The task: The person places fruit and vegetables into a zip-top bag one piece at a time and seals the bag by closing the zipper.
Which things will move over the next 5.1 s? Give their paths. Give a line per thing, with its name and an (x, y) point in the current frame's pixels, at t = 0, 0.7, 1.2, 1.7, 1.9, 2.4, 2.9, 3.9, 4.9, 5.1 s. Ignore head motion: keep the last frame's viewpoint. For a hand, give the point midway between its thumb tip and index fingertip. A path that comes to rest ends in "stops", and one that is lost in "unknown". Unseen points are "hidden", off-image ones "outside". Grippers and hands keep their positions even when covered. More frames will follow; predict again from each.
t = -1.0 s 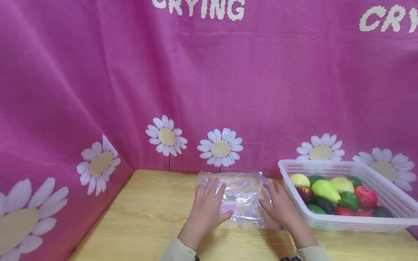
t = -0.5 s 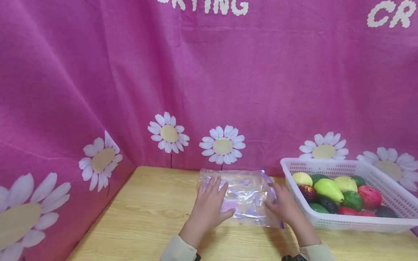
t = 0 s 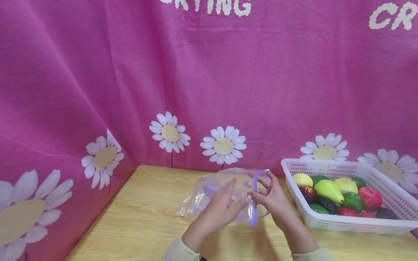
clear zip-top bag with purple zipper: (225, 196) (222, 193) (229, 206) (234, 210) (238, 200) (215, 186) (219, 188) (223, 185) (221, 183) (223, 181)
left hand: (244, 185) (230, 183) (260, 203) (244, 195) (233, 188) (224, 178) (232, 176) (239, 173) (237, 170) (237, 168)
right hand: (258, 178) (230, 191) unknown

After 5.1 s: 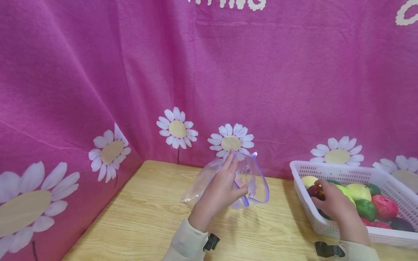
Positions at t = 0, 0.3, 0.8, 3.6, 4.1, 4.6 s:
clear zip-top bag with purple zipper: (229, 181) (235, 177) (243, 178) (254, 178) stops
dark red mottled fruit: (317, 191) (318, 180) (307, 162) hidden hidden hidden
round green lime: (328, 215) (328, 215) (328, 215) (328, 215) (324, 210) (322, 207)
right hand: (311, 189) (313, 178) (306, 164) unknown

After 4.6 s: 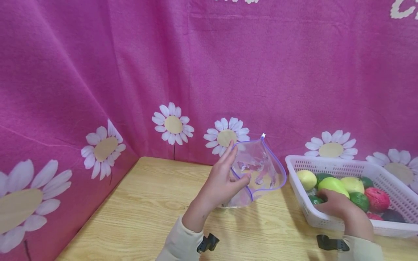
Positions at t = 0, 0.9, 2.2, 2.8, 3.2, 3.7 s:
round green lime: (317, 201) (320, 182) (275, 176) hidden hidden hidden
right hand: (310, 198) (315, 176) (271, 173) (272, 173) (272, 174) (301, 163)

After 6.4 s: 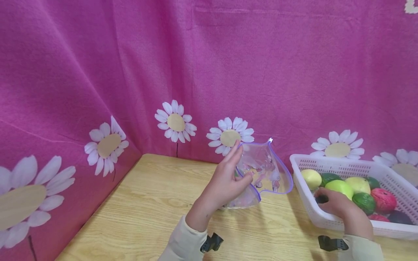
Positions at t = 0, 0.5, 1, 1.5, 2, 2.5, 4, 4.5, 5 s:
clear zip-top bag with purple zipper: (255, 175) (254, 177) (254, 177) (253, 177) (254, 178) (252, 179) (252, 184) stops
dark avocado: (323, 199) (324, 194) (328, 174) (287, 167) (278, 175) (278, 182) (234, 201) stops
light green pear: (339, 189) (339, 189) (339, 189) (339, 189) (339, 189) (339, 189) (339, 189) (332, 195) (329, 198)
right hand: (313, 198) (316, 190) (318, 171) (287, 169) (272, 173) (272, 179) (329, 166) unknown

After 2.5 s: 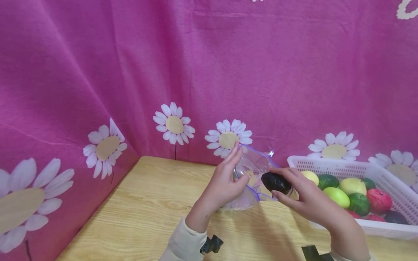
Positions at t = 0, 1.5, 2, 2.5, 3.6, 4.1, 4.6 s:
dark avocado: (276, 183) (234, 203) stops
light green pear: (336, 197) (336, 197) (330, 198) (326, 198) (316, 188) (316, 188) (329, 169)
right hand: (270, 180) (326, 167) unknown

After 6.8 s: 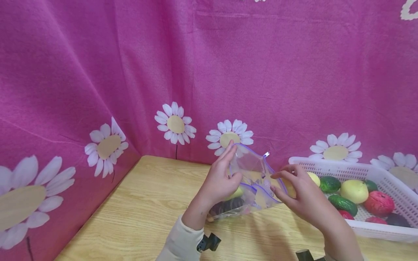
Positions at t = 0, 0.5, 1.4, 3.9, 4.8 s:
clear zip-top bag with purple zipper: (246, 186) (253, 185) (263, 186) (242, 190) (250, 196)
dark avocado: (230, 207) (240, 205) (252, 210) (229, 211) (237, 217)
light green pear: (234, 192) (247, 184) (250, 188) (226, 197) (235, 202)
small red apple: (346, 215) (346, 215) (346, 215) (329, 198) (282, 177)
right hand: (271, 182) (278, 164) (291, 158) (318, 188) (278, 175)

